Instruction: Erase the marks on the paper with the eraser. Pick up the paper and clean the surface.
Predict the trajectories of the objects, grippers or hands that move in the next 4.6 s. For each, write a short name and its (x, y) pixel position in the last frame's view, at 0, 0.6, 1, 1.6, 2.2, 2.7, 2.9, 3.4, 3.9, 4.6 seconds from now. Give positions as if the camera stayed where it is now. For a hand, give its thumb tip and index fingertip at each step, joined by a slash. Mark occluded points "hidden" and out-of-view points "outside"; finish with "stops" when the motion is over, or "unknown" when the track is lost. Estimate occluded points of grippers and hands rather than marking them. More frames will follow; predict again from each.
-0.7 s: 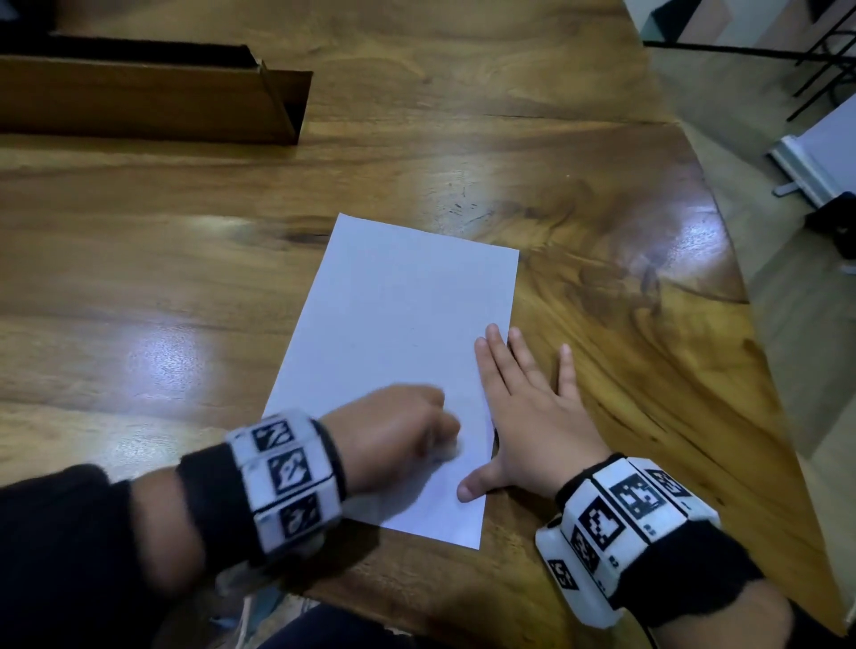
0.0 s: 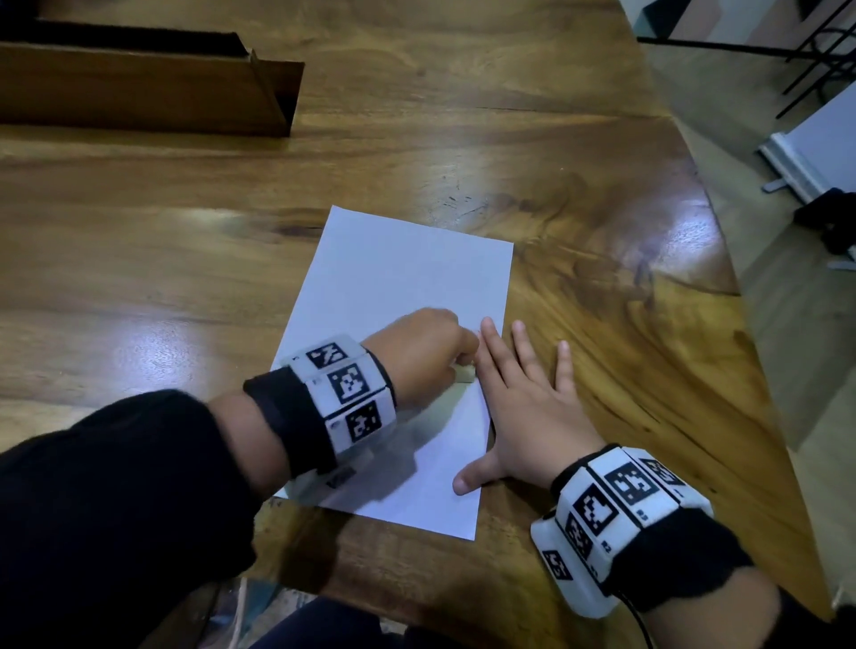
small white eraser: (464, 372) (439, 479) (461, 354) (439, 490) (451, 412) (314, 339) (267, 325) (258, 327) stops
white sheet of paper: (395, 361) (395, 361) (395, 361) (395, 361) (395, 361) (395, 361) (378, 402) (393, 404) (396, 407) (379, 438)
left hand: (465, 358)/(467, 357) (446, 469)/(434, 475) (463, 340)/(465, 337) (443, 483)/(433, 487) (444, 400)/(445, 409) (318, 334)/(321, 329) (259, 323)/(266, 316) (261, 525)/(282, 446) (249, 541)/(279, 440) (114, 532)/(137, 539)
right hand: (447, 493)/(480, 327) (445, 494)/(479, 326) (445, 494)/(484, 323) (445, 497)/(485, 326) (443, 494)/(481, 325) (452, 518)/(491, 344) (442, 523)/(495, 355) (470, 334)/(525, 246) (479, 342)/(507, 307) (502, 335)/(499, 331)

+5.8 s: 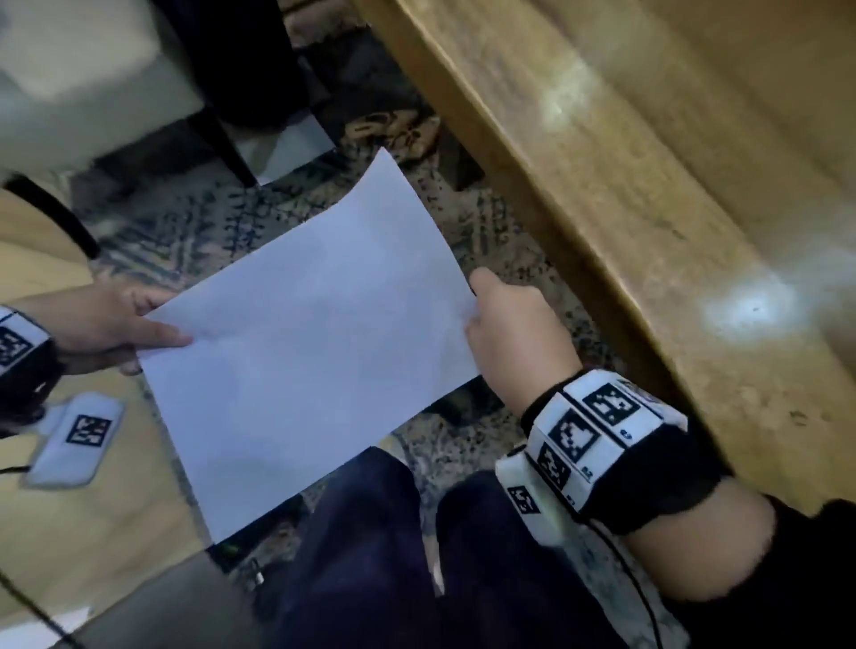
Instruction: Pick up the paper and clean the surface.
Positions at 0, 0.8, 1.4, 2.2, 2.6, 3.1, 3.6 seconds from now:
white sheet of paper: (310, 348) (312, 390) (312, 392) (334, 375) (335, 374) (335, 372) (325, 372)
left hand: (215, 349)/(221, 342) (240, 402)/(247, 404) (247, 402)/(254, 402) (275, 385)/(284, 385) (276, 382)/(284, 383) (280, 382)/(288, 384) (269, 382)/(277, 385)
right hand: (486, 310)/(484, 311) (395, 371)/(383, 338) (344, 394)/(353, 363) (297, 416)/(286, 374) (332, 406)/(326, 366) (317, 386)/(310, 352) (370, 381)/(377, 366)

